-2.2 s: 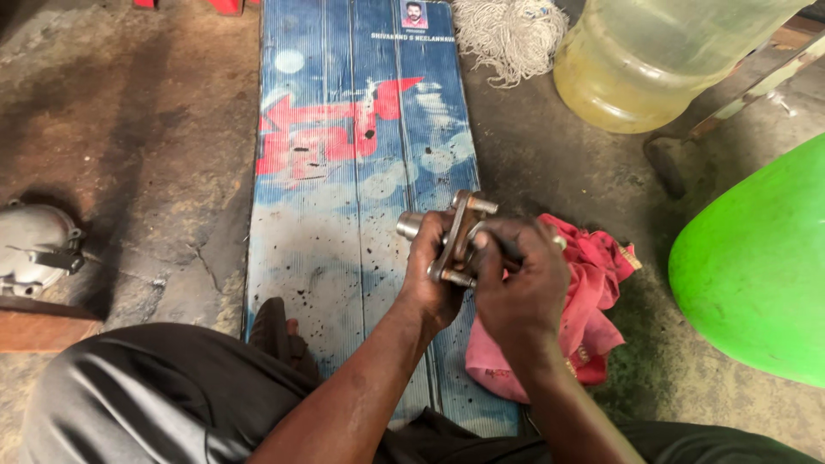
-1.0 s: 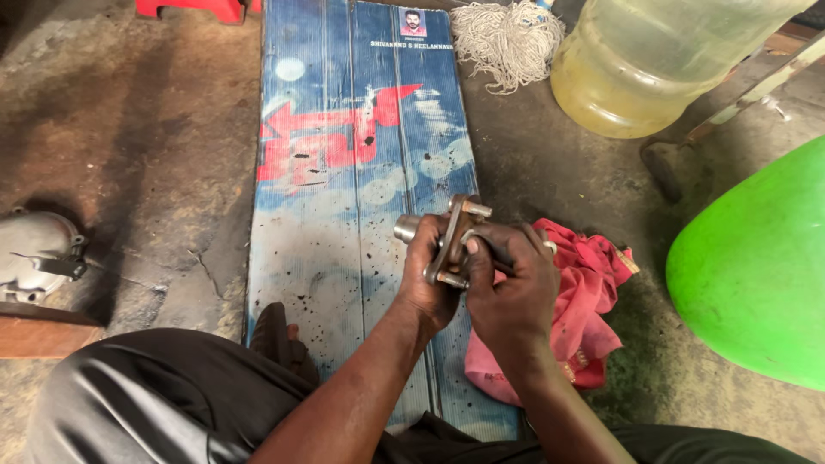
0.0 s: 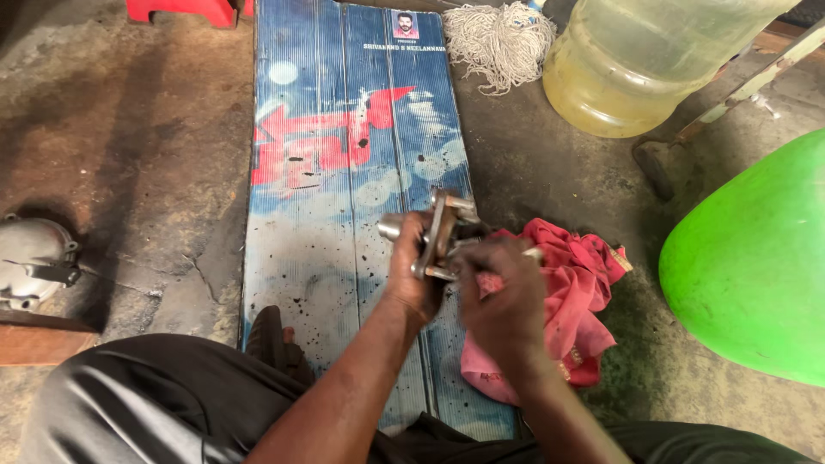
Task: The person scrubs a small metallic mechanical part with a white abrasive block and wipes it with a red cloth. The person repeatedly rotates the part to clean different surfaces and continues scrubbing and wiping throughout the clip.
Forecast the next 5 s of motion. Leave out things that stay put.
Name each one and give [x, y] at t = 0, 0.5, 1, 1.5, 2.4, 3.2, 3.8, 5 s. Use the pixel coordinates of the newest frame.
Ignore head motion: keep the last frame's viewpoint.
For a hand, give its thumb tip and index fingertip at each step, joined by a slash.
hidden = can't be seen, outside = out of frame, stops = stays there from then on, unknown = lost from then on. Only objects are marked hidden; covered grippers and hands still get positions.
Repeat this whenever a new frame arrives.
metal wheel hub with four studs: [436, 235] [428, 237] [457, 261] [417, 239] [438, 256] [421, 242] [420, 241] [423, 231]
red cloth: [562, 309] [514, 309] [493, 312] [484, 316] [490, 304] [485, 327] [492, 315] [491, 329]
white abrasive block: [498, 254] [533, 264] hidden hidden hidden hidden hidden [474, 294]
left hand: [417, 218]/[455, 222] [418, 221]/[453, 201] [445, 230]/[469, 227] [401, 207]/[440, 203] [435, 227]/[457, 227] [412, 215]/[448, 206] [397, 218]/[446, 202] [391, 202]/[433, 199]
right hand: [468, 255]/[474, 246] [511, 275]/[535, 283] [481, 246]/[480, 238] [488, 283]/[484, 266] [470, 242]/[469, 231] [436, 281]/[432, 277] [436, 275]/[437, 265] [472, 310]/[462, 298]

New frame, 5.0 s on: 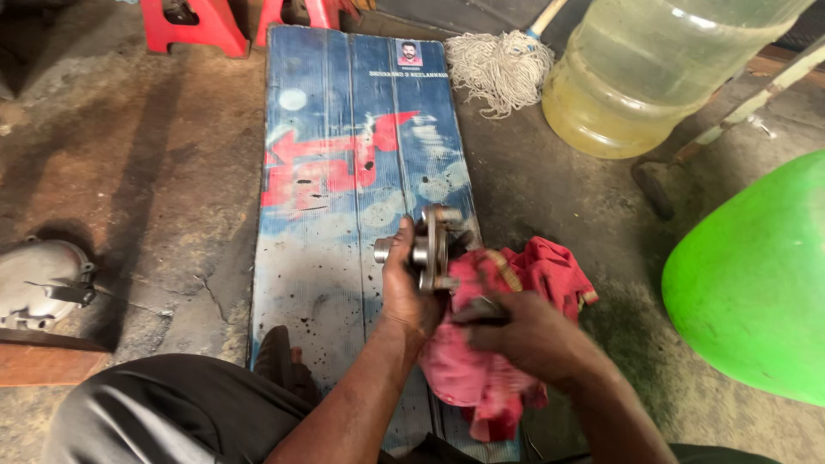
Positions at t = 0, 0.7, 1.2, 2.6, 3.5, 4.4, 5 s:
metal wheel hub with four studs: [429, 251] [448, 252] [461, 263] [458, 277] stops
white abrasive block: [480, 313] [541, 242] [513, 231] [501, 250] [509, 250] stops
left hand: [398, 223]/[438, 220] [427, 229]/[472, 232] [434, 224]/[483, 250] [434, 245]/[469, 258] [431, 244]/[471, 270] [434, 242]/[477, 267] [433, 239]/[475, 265]
right hand: [478, 330]/[467, 317] [533, 247]/[512, 243] [494, 243]/[490, 240] [483, 261]/[484, 266] [492, 259]/[479, 264] [497, 260]/[485, 269] [497, 262]/[480, 260]

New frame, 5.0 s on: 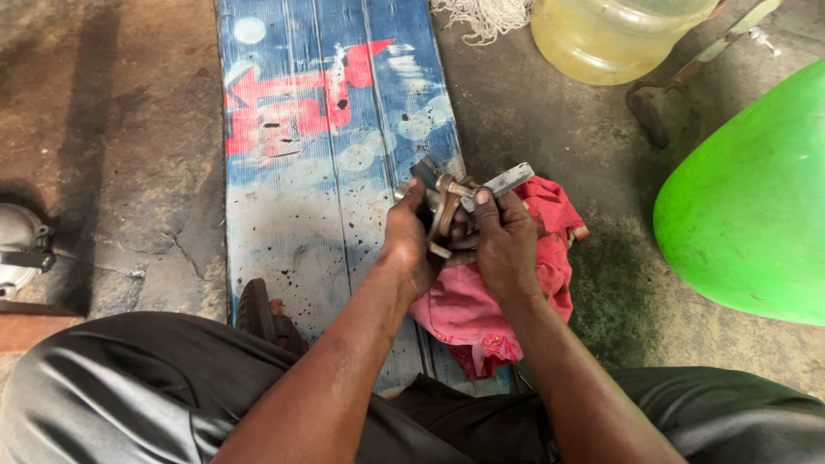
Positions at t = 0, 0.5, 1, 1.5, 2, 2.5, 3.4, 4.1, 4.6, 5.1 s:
metal wheel hub with four studs: [442, 213] [439, 212] [450, 204] [427, 190] [446, 200] [448, 198] [447, 206] stops
white abrasive block: [500, 184] [484, 190] [508, 164] [462, 195] [474, 210] [459, 212] [466, 201] [522, 193] [471, 194] [472, 195]
left hand: [413, 178]/[459, 203] [412, 179]/[458, 193] [441, 176]/[472, 207] [413, 171]/[444, 179] [433, 176]/[452, 164] [430, 176]/[449, 169] [440, 182]/[452, 199] [438, 181]/[454, 184] [437, 177]/[448, 195] [438, 179]/[448, 201]
right hand: [482, 199]/[465, 198] [464, 200]/[453, 196] [493, 183]/[478, 196] [475, 216]/[475, 187] [480, 218]/[477, 202] [472, 221]/[472, 208] [475, 209]/[475, 195] [525, 183]/[524, 182] [482, 194]/[481, 177] [478, 197]/[477, 182]

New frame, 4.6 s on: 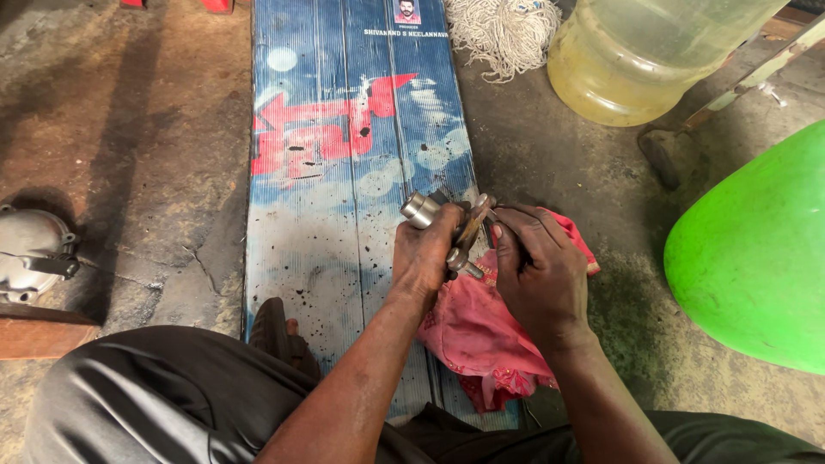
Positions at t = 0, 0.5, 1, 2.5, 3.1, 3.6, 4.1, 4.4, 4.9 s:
metal wheel hub with four studs: [465, 233] [468, 234] [469, 235] [456, 238] [415, 211] [445, 233] [451, 239] [426, 227] [425, 222]
red cloth: [490, 325] [490, 325] [490, 325] [490, 325] [490, 325] [500, 294] [505, 294] [500, 289] [503, 277]
white abrasive block: [490, 227] [491, 228] [499, 225] [456, 257] [525, 275] hidden hidden hidden [555, 213]
left hand: [456, 207]/[465, 225] [457, 210]/[465, 231] [460, 208]/[471, 224] [455, 207]/[479, 208] [401, 186]/[430, 192] [432, 205]/[467, 214] [437, 212]/[467, 218] [411, 204]/[443, 204] [396, 191]/[437, 189]
right hand: [501, 228]/[501, 211] [496, 230]/[496, 216] [500, 223]/[504, 211] [467, 260]/[459, 246] [515, 299]/[512, 270] [489, 250]/[485, 243] [480, 234]/[469, 228] [460, 268]/[455, 259] [518, 216]/[507, 220]

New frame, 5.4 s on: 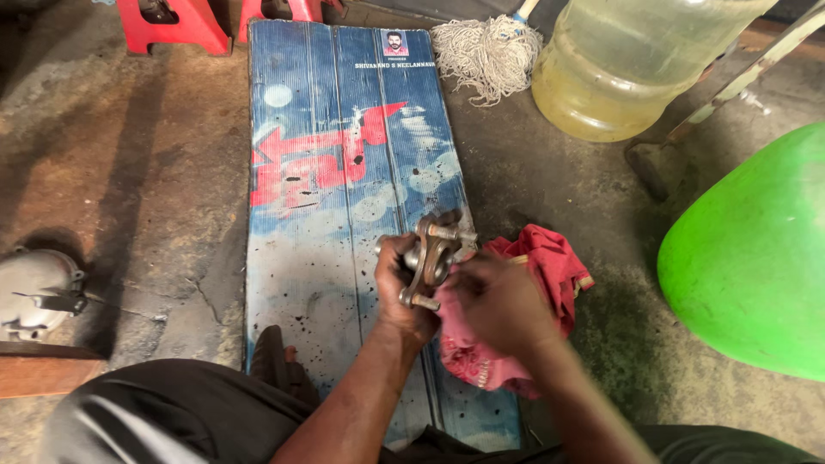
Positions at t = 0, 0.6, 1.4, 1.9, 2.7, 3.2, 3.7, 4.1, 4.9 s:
metal wheel hub with four studs: [428, 260] [425, 260] [412, 240] [441, 239] [440, 235] [441, 248] [432, 263] [432, 262] [432, 253]
white abrasive block: [465, 254] [459, 255] [465, 264] [470, 269] [564, 273] [496, 256] [475, 263] [476, 278] [479, 272]
left hand: [405, 226]/[446, 223] [407, 228]/[445, 227] [374, 212]/[422, 199] [361, 216]/[453, 214] [421, 210]/[457, 204] [427, 212]/[447, 240] [436, 237]/[422, 257] [441, 233]/[430, 269] [433, 225]/[434, 254]
right hand: [460, 281]/[459, 277] [440, 280]/[433, 278] [547, 260]/[552, 226] [481, 252]/[475, 239] [579, 221]/[539, 227] [499, 269]/[492, 250] [472, 275]/[464, 262] [473, 291]/[463, 283] [470, 278]/[467, 271]

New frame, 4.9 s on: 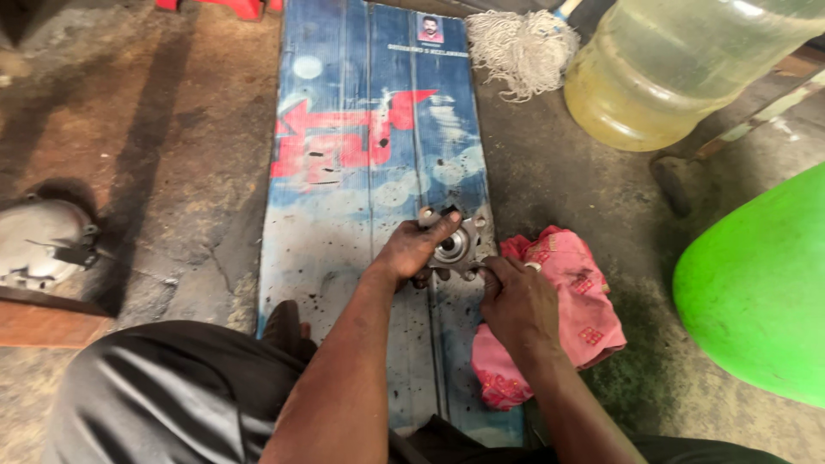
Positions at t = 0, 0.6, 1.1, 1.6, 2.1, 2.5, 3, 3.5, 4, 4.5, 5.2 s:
metal wheel hub with four studs: [451, 244] [444, 256] [461, 263] [463, 261] [451, 259] [456, 268] [459, 269] stops
white abrasive block: [498, 268] [504, 252] [484, 249] [491, 231] [520, 230] [490, 228] [499, 241] [498, 242] [494, 243] [492, 242] [500, 238]
left hand: [457, 215]/[452, 245] [442, 219]/[427, 218] [467, 233]/[456, 240] [457, 223]/[448, 235] [450, 228]/[446, 236] [465, 238]/[458, 240] [470, 232]/[460, 241] stops
right hand: [488, 273]/[485, 265] [505, 252]/[507, 245] [487, 246]/[488, 239] [493, 229]/[495, 231] [522, 223]/[521, 224] [495, 233]/[495, 223] [506, 244]/[488, 235] [504, 243]/[489, 234] [507, 240]/[493, 236] [508, 246]/[488, 236] [516, 245]/[493, 235]

